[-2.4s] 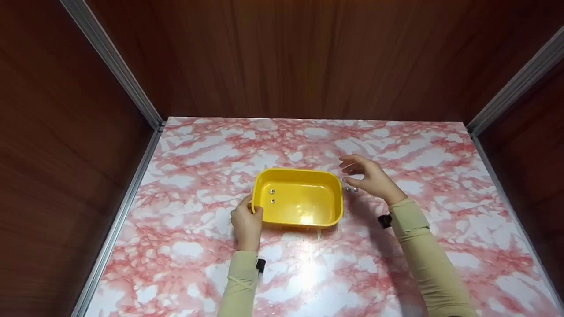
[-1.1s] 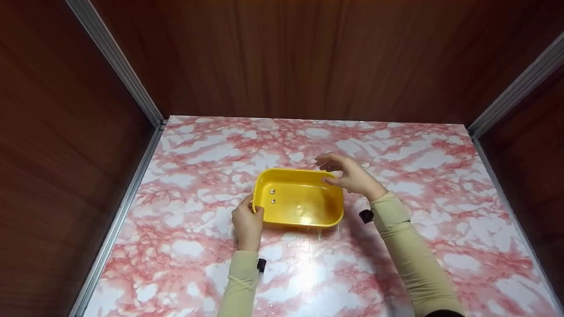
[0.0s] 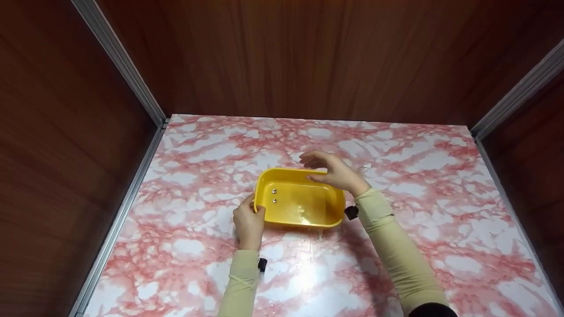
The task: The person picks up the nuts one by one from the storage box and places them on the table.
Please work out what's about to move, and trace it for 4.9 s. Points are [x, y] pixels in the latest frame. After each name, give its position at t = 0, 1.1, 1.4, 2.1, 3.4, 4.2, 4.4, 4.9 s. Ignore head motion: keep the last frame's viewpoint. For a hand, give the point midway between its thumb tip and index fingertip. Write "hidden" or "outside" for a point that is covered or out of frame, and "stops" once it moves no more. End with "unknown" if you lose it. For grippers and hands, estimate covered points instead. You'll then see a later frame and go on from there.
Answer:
right hand: [309, 165] [294, 171] [293, 172] [288, 177] [283, 184] [281, 189] stops

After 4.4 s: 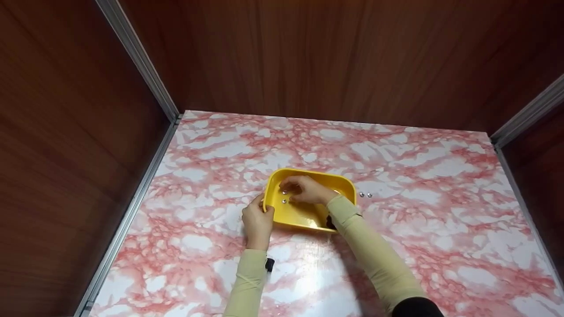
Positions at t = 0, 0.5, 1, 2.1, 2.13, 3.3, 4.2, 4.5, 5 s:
small silver metal nut: [284, 192] [286, 194] [289, 197] [289, 197] [289, 197] [290, 194] [293, 192] stops

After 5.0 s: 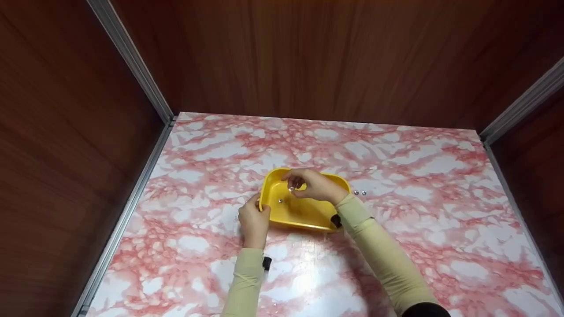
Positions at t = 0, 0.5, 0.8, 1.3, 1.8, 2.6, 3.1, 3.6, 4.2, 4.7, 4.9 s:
small silver metal nut: [291, 188] [296, 186] [302, 186] [308, 189] [312, 189] [320, 189] [325, 188] [329, 189] [336, 189] [342, 188] [345, 187]
right hand: [292, 184] [297, 181] [302, 182] [309, 183] [312, 184] [320, 185] [326, 184] [330, 184] [336, 184] [343, 182] [346, 182]

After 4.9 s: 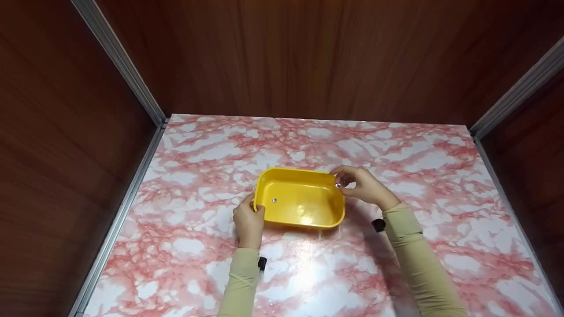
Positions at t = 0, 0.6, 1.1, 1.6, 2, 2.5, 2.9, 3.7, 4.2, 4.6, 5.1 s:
small silver metal nut: [338, 185] [347, 185] [355, 188] [362, 189] stops
right hand: [339, 180] [347, 180] [355, 182] [363, 183] [368, 182] stops

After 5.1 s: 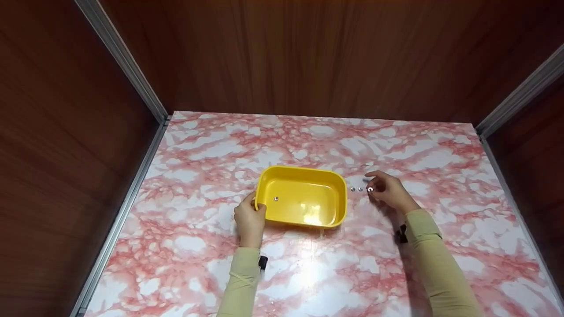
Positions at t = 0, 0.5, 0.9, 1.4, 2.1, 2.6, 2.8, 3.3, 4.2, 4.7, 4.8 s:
right hand: [372, 181] [372, 182] [371, 182] [371, 181] [374, 183] [377, 182] [376, 182] [374, 178] [364, 176] [356, 174] [355, 174]

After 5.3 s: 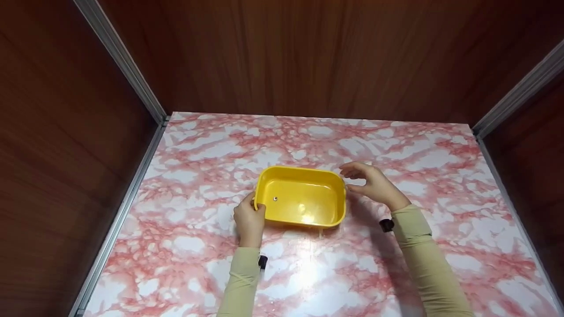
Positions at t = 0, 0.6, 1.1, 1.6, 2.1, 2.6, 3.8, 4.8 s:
right hand: [348, 175] [337, 174] [330, 172] [322, 173] [314, 173] [305, 172] [294, 175] [288, 179]

